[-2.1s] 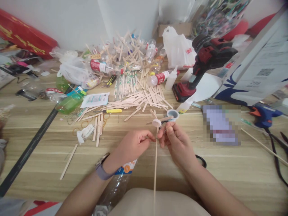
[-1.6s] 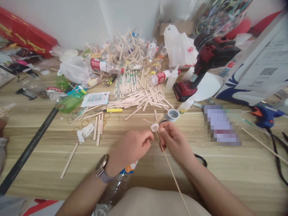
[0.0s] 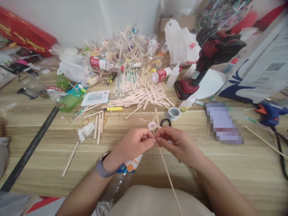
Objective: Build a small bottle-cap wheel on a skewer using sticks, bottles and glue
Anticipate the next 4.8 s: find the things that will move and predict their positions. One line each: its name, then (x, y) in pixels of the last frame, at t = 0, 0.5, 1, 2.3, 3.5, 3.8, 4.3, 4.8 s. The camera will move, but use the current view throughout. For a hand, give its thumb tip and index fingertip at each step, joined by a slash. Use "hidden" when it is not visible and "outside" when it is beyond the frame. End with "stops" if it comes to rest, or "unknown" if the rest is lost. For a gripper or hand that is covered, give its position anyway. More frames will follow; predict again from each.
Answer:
wooden skewer with bottle-cap and stick wheel: (152, 127) (152, 126) (152, 126) (154, 127) (153, 127) (153, 127) (153, 133) (151, 132)
left hand: (153, 141)/(152, 146) (157, 139)/(152, 144) (156, 137)/(154, 142) (150, 137)/(147, 140) (150, 136)/(149, 139) (151, 134)/(150, 139) (152, 135)/(151, 140) (146, 131)/(144, 137)
right hand: (156, 139)/(156, 142) (157, 137)/(156, 141) (156, 136)/(156, 140) (156, 136)/(156, 133) (156, 133)/(155, 134) (158, 130)/(156, 131) (154, 132)/(155, 134) (162, 122)/(161, 126)

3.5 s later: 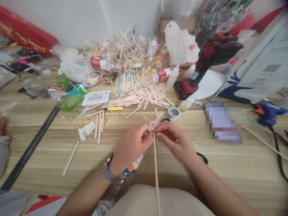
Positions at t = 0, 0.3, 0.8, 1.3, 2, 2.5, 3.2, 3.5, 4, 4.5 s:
wooden skewer with bottle-cap and stick wheel: (153, 126) (153, 126) (153, 131) (151, 131) (152, 127) (153, 135) (154, 134) (155, 135) (154, 123) (149, 117)
left hand: (150, 135)/(149, 138) (151, 133)/(150, 138) (152, 134)/(151, 139) (146, 130)/(144, 136) (153, 127)/(145, 131) (155, 133)/(149, 139) (156, 135)/(153, 143) (156, 135)/(153, 142) (154, 134)/(152, 141) (149, 129)/(147, 135)
right hand: (157, 132)/(156, 133) (159, 128)/(157, 130) (155, 131)/(155, 133) (163, 121)/(161, 125) (162, 127)/(161, 133) (156, 133)/(158, 140) (158, 135)/(154, 138) (159, 137)/(159, 143) (157, 133)/(158, 138) (153, 129)/(157, 137)

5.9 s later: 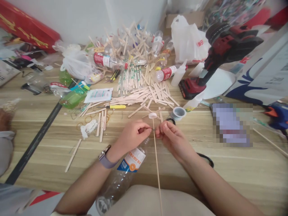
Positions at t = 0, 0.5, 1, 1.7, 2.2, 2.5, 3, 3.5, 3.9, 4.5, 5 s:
wooden skewer with bottle-cap and stick wheel: (153, 116) (152, 116) (153, 114) (154, 119) (154, 119) (149, 120) (154, 125) (156, 129) (156, 133) (154, 131) (155, 133)
left hand: (150, 130)/(152, 134) (152, 130)/(152, 135) (153, 127)/(154, 129) (155, 128)/(157, 128) (152, 127)/(157, 128) (149, 128)/(157, 128) (155, 129)/(157, 131) (157, 128)/(154, 134) (152, 128)/(156, 130) (156, 129)/(153, 132) (157, 132)/(158, 133)
right hand: (162, 124)/(162, 132) (162, 124)/(163, 132) (159, 124)/(160, 131) (151, 129)/(151, 132) (156, 130)/(154, 133) (157, 127)/(155, 132) (158, 127)/(154, 128) (159, 131)/(155, 134) (158, 129)/(156, 132) (159, 127)/(157, 126) (158, 130)/(157, 134)

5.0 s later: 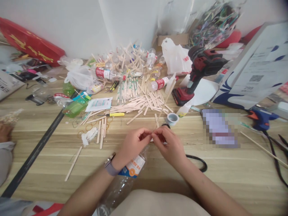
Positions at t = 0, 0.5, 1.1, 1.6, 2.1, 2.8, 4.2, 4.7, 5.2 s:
wooden skewer with bottle-cap and stick wheel: (152, 137) (146, 135) stops
left hand: (153, 136)/(154, 137) (147, 128)/(144, 130) (150, 130)/(146, 130) (147, 129)/(144, 133) (144, 125)/(141, 130) (147, 128)/(145, 133) (146, 131)/(149, 136) (146, 132)/(153, 132) (141, 127)/(142, 128)
right hand: (154, 134)/(153, 138) (152, 135)/(149, 136) (143, 138)/(141, 137) (148, 135)/(150, 139) (153, 131)/(154, 135) (148, 134)/(148, 134) (148, 132)/(148, 134) (148, 130)/(148, 134) (154, 131)/(153, 133)

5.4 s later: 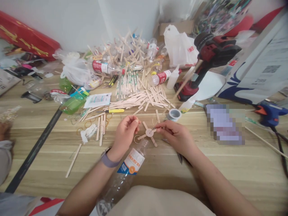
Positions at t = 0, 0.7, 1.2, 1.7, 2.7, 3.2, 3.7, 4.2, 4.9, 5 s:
wooden skewer with bottle-cap and stick wheel: (149, 133) (148, 134) (148, 132) (148, 130) (152, 115) (148, 113) (147, 114) (147, 115) (143, 115) (143, 116)
thin yellow rubber band: (137, 137) (138, 140) (139, 140) (143, 133) (151, 120) (147, 120) stops
left hand: (138, 121)/(138, 122) (152, 123)/(151, 129) (155, 122)/(149, 126) (154, 122)/(149, 127) (152, 126)/(153, 130) (147, 124)/(150, 126) (146, 126)/(150, 123) (146, 127)/(150, 124) (145, 125)/(148, 127) (145, 125)/(148, 126)
right hand: (156, 129)/(154, 130) (153, 130)/(150, 133) (156, 132)/(149, 133) (156, 132)/(149, 134) (158, 129)/(151, 131) (154, 131)/(151, 132) (154, 132)/(149, 132) (153, 130)/(148, 131) (153, 129)/(150, 129) (155, 128)/(150, 126)

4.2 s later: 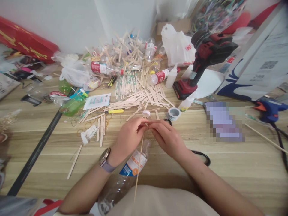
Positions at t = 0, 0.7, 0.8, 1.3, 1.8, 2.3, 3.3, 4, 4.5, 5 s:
wooden skewer with bottle-cap and stick wheel: (146, 114) (142, 115) (142, 116) (142, 116) (142, 117) (142, 116) (148, 116) (149, 117) (150, 115) (148, 123)
left hand: (145, 126)/(150, 123) (145, 125)/(148, 126) (145, 124)/(147, 125) (145, 125)/(148, 124) (147, 125)/(143, 126) (144, 127)/(140, 126) (142, 127)/(144, 127) (143, 127)/(148, 129) (137, 127)/(142, 126) (144, 133)/(145, 137)
right hand: (153, 129)/(147, 130) (152, 129)/(150, 128) (154, 127)/(149, 126) (148, 126)/(145, 125) (146, 125)/(147, 129) (146, 128)/(145, 129) (147, 129)/(147, 132) (146, 126)/(144, 128) (156, 130)/(157, 131) (153, 126)/(155, 128)

